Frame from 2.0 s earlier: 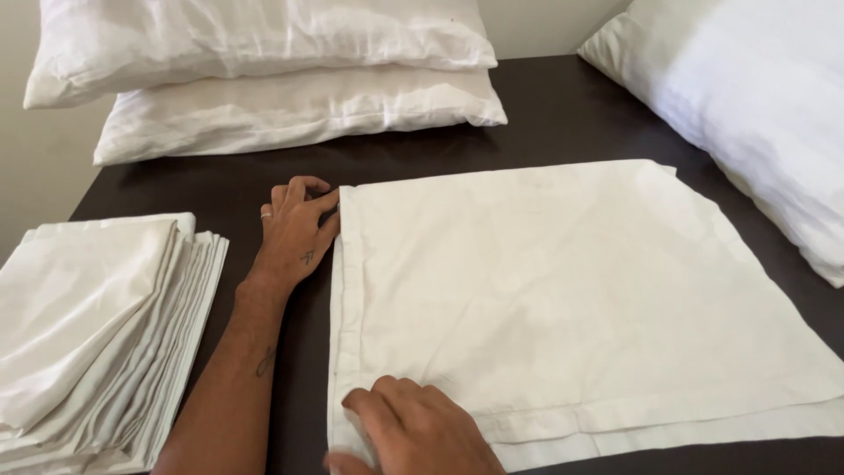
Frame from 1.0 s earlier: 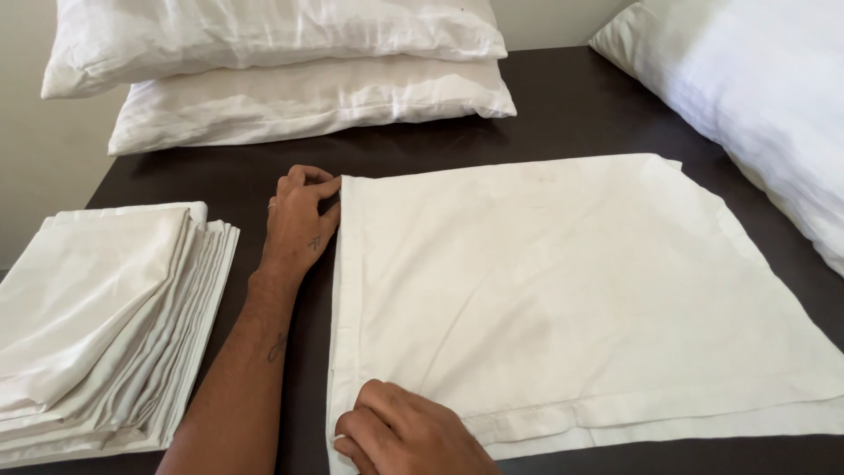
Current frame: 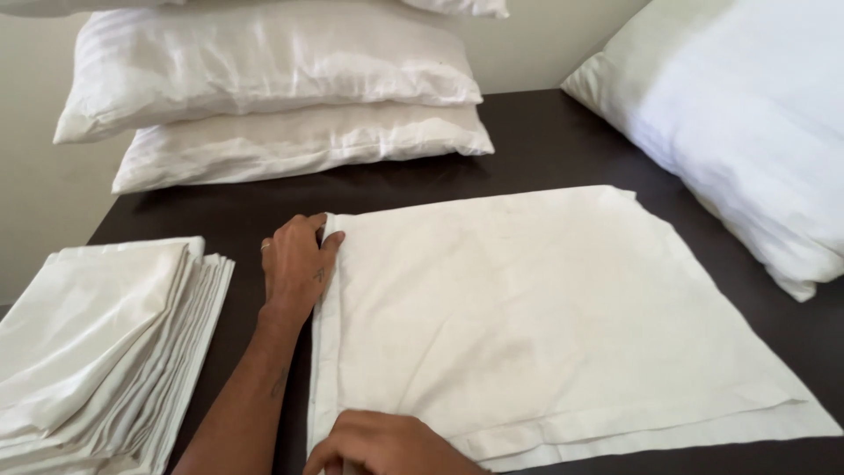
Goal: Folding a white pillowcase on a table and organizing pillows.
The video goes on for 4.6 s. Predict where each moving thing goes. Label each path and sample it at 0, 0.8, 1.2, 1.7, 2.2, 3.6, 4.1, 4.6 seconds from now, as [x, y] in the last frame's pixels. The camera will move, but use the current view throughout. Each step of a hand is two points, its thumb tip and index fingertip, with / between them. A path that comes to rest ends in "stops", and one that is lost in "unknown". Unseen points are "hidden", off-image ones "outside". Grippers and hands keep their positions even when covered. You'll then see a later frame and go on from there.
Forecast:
white pillowcase: [525, 321] [508, 325] [497, 311] [491, 308] [482, 313] [497, 317] [486, 304] [500, 305]
left hand: [342, 236]/[323, 221] [319, 244]/[313, 208] [527, 283]/[510, 245] [668, 315]/[642, 270] [665, 323]/[639, 276] [477, 262]/[445, 227] [429, 265]/[406, 234] [670, 401]/[647, 352]
right hand: outside/[325, 474] [566, 254]/[575, 245] [645, 203]/[643, 203] [623, 198]/[632, 210] [612, 203]/[627, 216] [633, 241]/[626, 232] [607, 241]/[607, 243] [725, 343]/[718, 330]

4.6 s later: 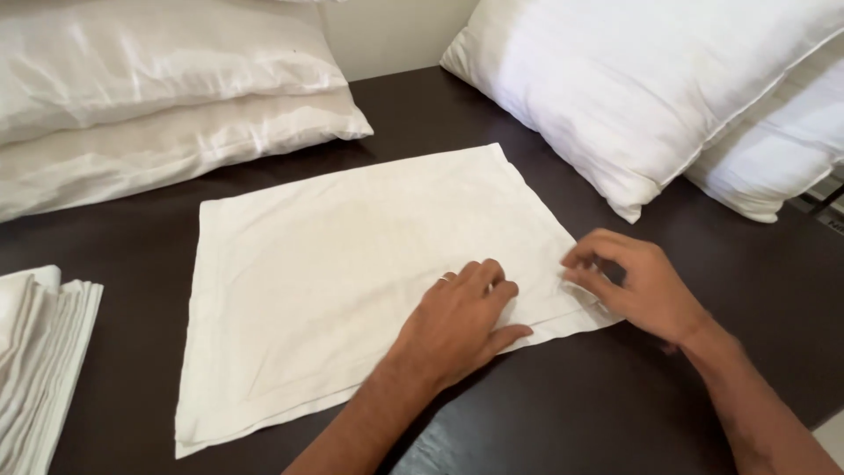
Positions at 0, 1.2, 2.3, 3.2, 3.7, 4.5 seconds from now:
white pillowcase: [376, 280] [382, 281] [375, 286] [380, 285] [388, 296] [412, 270]
left hand: [526, 335]/[507, 297] [586, 324]/[590, 309] [326, 352]/[271, 304] [371, 355]/[325, 279] [437, 452]/[380, 344] [419, 316]/[369, 258]
right hand: [565, 275]/[563, 265] [611, 314]/[608, 302] [589, 274]/[590, 242] [426, 298]/[431, 248] [459, 258]/[479, 197] [418, 224]/[445, 173]

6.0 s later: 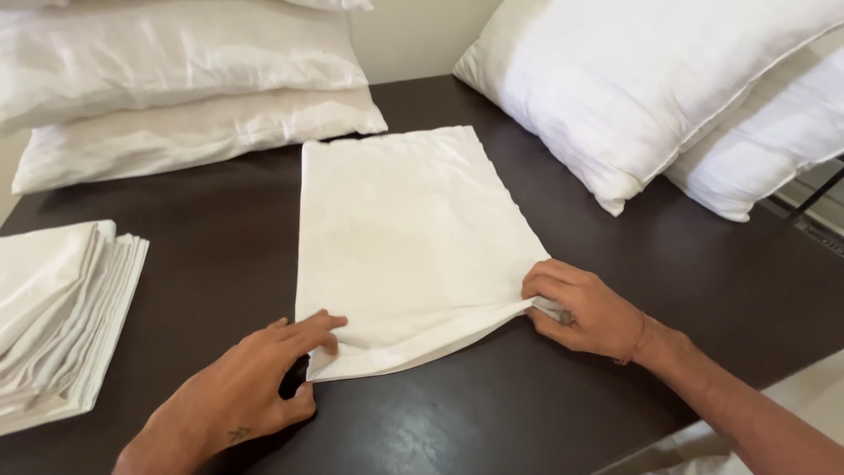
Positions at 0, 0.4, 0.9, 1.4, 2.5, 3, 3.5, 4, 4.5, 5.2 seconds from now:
white pillowcase: [406, 240] [401, 238] [413, 229] [408, 193] [393, 200] [395, 206] [401, 205] [403, 220] [399, 212] [399, 208]
left hand: [310, 389]/[325, 361] [326, 330]/[321, 317] [286, 228]/[296, 263] [289, 153]/[290, 181] [299, 266]/[271, 254] [275, 270]/[275, 261] [336, 245]/[334, 226] [301, 179]/[279, 174] [297, 171]/[282, 171] [397, 213]/[363, 186]
right hand: [532, 318]/[526, 301] [549, 273]/[538, 264] [537, 179]/[525, 192] [487, 128]/[485, 136] [521, 207]/[521, 212] [530, 217]/[533, 218] [500, 187]/[499, 177] [478, 161]/[489, 167] [480, 145]/[490, 147] [465, 206]/[471, 174]

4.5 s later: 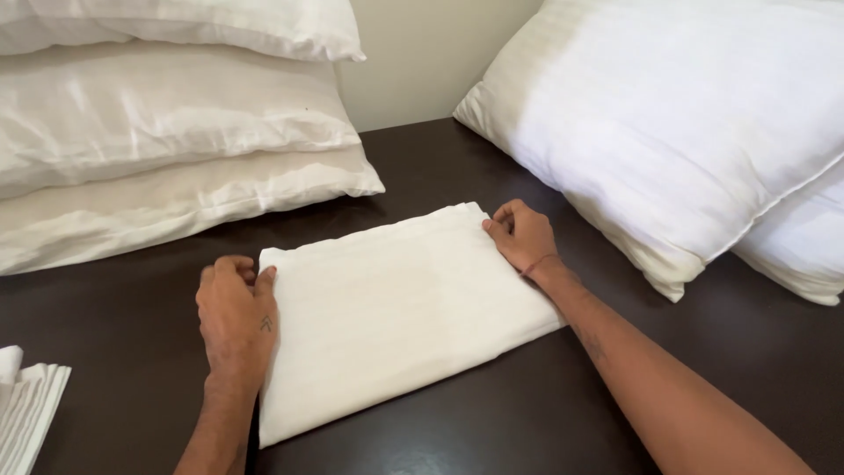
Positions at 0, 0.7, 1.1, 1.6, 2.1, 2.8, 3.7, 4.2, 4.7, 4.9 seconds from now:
white pillowcase: [396, 310] [395, 310] [421, 341] [410, 358] [414, 363] [415, 401] [386, 336] [381, 333] [376, 346] [377, 344]
left hand: [269, 273]/[252, 272] [393, 317]/[352, 281] [417, 379]/[382, 303] [427, 392]/[425, 386] [446, 474]/[450, 461] [387, 398]/[352, 344] [333, 388]/[332, 320] [373, 390]/[372, 381] [375, 418]/[372, 375] [371, 396]/[373, 372]
right hand: [487, 223]/[498, 223] [475, 308]/[480, 264] [509, 318]/[490, 280] [485, 360]/[516, 338] [492, 353]/[516, 341] [469, 381]/[508, 399] [466, 439]/[442, 418] [510, 344]/[506, 337] [479, 370]/[488, 359] [441, 413]/[444, 399]

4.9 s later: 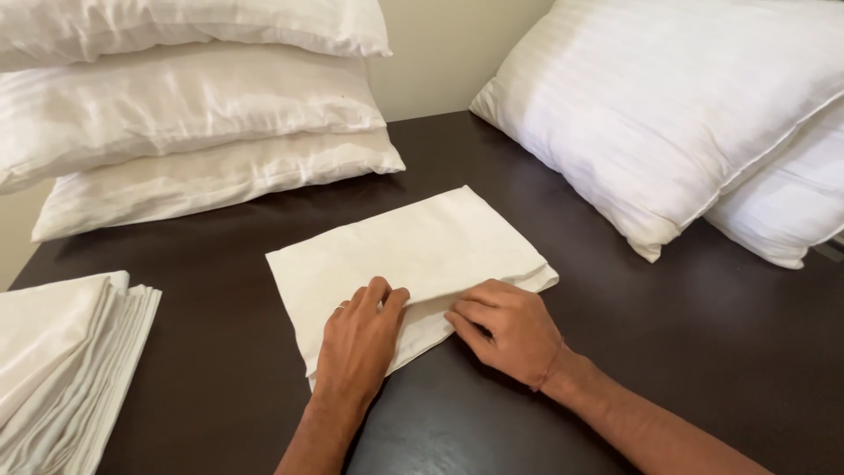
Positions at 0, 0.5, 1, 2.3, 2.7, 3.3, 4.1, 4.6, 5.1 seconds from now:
left hand: [396, 313]/[398, 296] [389, 308]/[396, 275] [409, 333]/[423, 307] [346, 350]/[346, 324] [370, 351]/[356, 318] [436, 313]/[446, 275] [330, 361]/[338, 345] [331, 367]/[342, 339] [339, 365]/[348, 341]
right hand: [451, 320]/[454, 312] [418, 301]/[421, 291] [415, 324]/[412, 299] [513, 284]/[502, 247] [507, 286]/[520, 235] [516, 279]/[512, 267] [524, 292]/[515, 275] [536, 301]/[523, 283] [419, 413]/[389, 377]

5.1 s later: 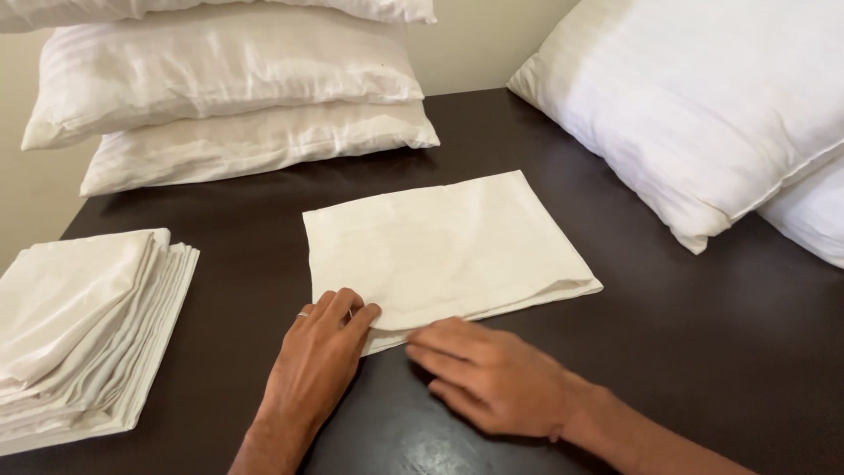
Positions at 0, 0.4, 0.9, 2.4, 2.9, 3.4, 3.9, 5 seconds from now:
white pillowcase: [435, 253] [429, 257] [428, 257] [430, 270] [437, 268] [439, 273] [436, 273] [429, 276]
left hand: [361, 331]/[371, 309] [349, 331]/[382, 296] [371, 342]/[388, 316] [317, 355]/[347, 315] [309, 329]/[328, 302] [310, 331]/[331, 312] [385, 290]/[377, 252] [403, 274]/[399, 240]
right hand: [439, 382]/[411, 345] [405, 398]/[389, 332] [469, 336]/[486, 323] [576, 310]/[572, 301] [577, 318]/[573, 319] [570, 338]/[567, 337] [503, 285]/[504, 260] [450, 255]/[464, 201]

